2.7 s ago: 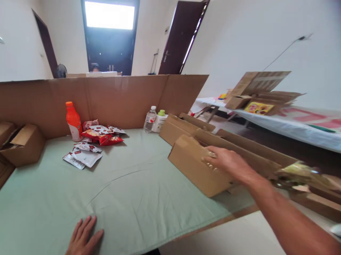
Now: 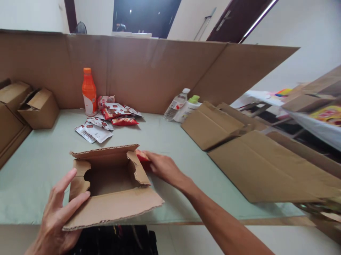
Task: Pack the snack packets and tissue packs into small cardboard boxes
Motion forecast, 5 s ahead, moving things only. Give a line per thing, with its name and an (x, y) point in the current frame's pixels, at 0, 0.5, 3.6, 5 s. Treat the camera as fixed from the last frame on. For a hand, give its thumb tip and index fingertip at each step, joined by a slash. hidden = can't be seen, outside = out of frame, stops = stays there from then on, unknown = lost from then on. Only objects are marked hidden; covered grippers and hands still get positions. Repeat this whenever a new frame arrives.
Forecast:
small cardboard box: (111, 190) (105, 187) (119, 182) (117, 179)
red snack packet: (143, 157) hidden (109, 183) (109, 183)
white snack packet: (99, 133) (99, 133) (92, 133) (109, 168)
left hand: (80, 205)/(90, 193) (81, 203)/(68, 182) (89, 186)/(81, 168) (83, 199)/(80, 178)

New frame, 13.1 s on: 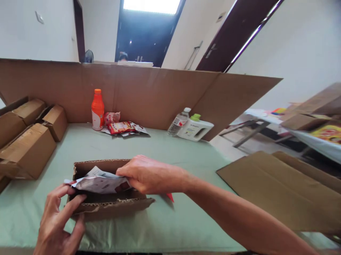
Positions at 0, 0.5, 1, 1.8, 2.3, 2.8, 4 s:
taped cardboard box: (109, 190) (118, 194) (118, 189) (121, 188) (119, 193) (120, 203) (120, 208)
white snack packet: (100, 183) (100, 191) (111, 174) (112, 200) (120, 197) hidden (107, 204)
red snack packet: (169, 197) (169, 197) (169, 197) (169, 197) (150, 173) (117, 191) (107, 194)
left hand: (77, 209)/(86, 198) (79, 206)/(86, 193) (79, 201)/(86, 198) (97, 207)/(108, 203) (102, 211)/(115, 220) (101, 214)/(115, 216) (75, 223)/(95, 206)
right hand: (134, 180)/(134, 190) (125, 191)/(121, 195) (137, 172)/(138, 180) (121, 202)/(107, 198) (161, 182)/(155, 173) (143, 185)/(133, 181) (129, 205)/(128, 206)

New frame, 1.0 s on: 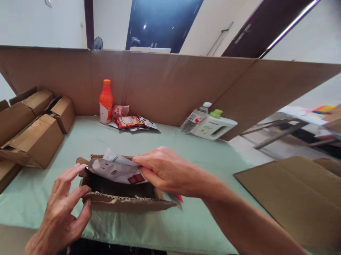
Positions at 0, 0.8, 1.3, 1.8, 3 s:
taped cardboard box: (124, 186) (127, 185) (125, 188) (125, 198) (125, 203)
white snack packet: (117, 170) (117, 196) (126, 193) hidden (112, 200)
red snack packet: (178, 198) (178, 198) (157, 169) (124, 189) (112, 189)
left hand: (83, 195)/(91, 192) (102, 203)/(114, 199) (107, 206)/(120, 215) (106, 208)/(119, 211) (80, 214)/(100, 200)
right hand: (145, 169)/(146, 178) (127, 198)/(112, 193) (169, 180)/(162, 170) (152, 184)/(141, 179) (134, 201)/(133, 202)

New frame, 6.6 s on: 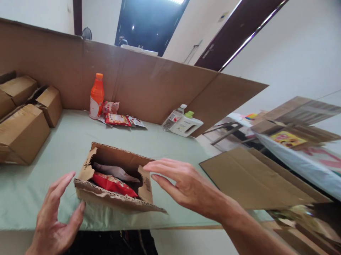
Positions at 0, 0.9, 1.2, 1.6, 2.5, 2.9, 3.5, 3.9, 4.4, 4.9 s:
taped cardboard box: (116, 181) (124, 181) (124, 184) (90, 155) hidden hidden (58, 107) stops
cardboard box with torn flaps: (253, 178) (253, 178) (253, 178) (253, 178) (253, 178) (311, 164) (204, 156) (133, 160) (132, 156) (130, 154)
red snack packet: (118, 120) (118, 120) (118, 120) (118, 120) (118, 120) (118, 120) (118, 120) (118, 120) (116, 116) (145, 101)
left hand: (78, 198)/(73, 175) (92, 174)/(91, 157) (94, 183)/(100, 170) (85, 177)/(82, 163) unknown
right hand: (152, 172)/(140, 173) (160, 196)/(134, 175) (146, 227)/(138, 185) (112, 145)/(106, 135) (97, 160)/(96, 154) (214, 150)/(215, 144) (180, 158)/(178, 160) (139, 178)/(138, 178) (122, 127)/(121, 117) (142, 107)/(139, 106)

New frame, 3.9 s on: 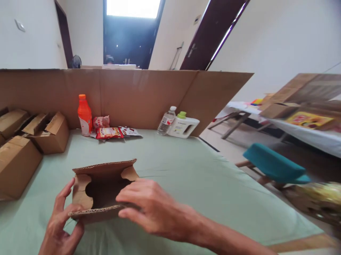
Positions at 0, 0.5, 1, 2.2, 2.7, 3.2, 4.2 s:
cardboard box with torn flaps: (104, 191) (105, 185) (106, 181) (115, 186) hidden hidden (100, 184)
red snack packet: (109, 132) (107, 132) (126, 117) (103, 191) (108, 188) stops
white snack packet: hidden hidden (101, 134) (101, 134) (101, 134) (109, 125) (105, 183)
right hand: (119, 209)/(120, 208) (115, 142)/(112, 132) (124, 123)/(123, 121) (122, 191)/(116, 192) (117, 138)/(112, 134) (111, 121)/(109, 125) (135, 183)/(128, 197)

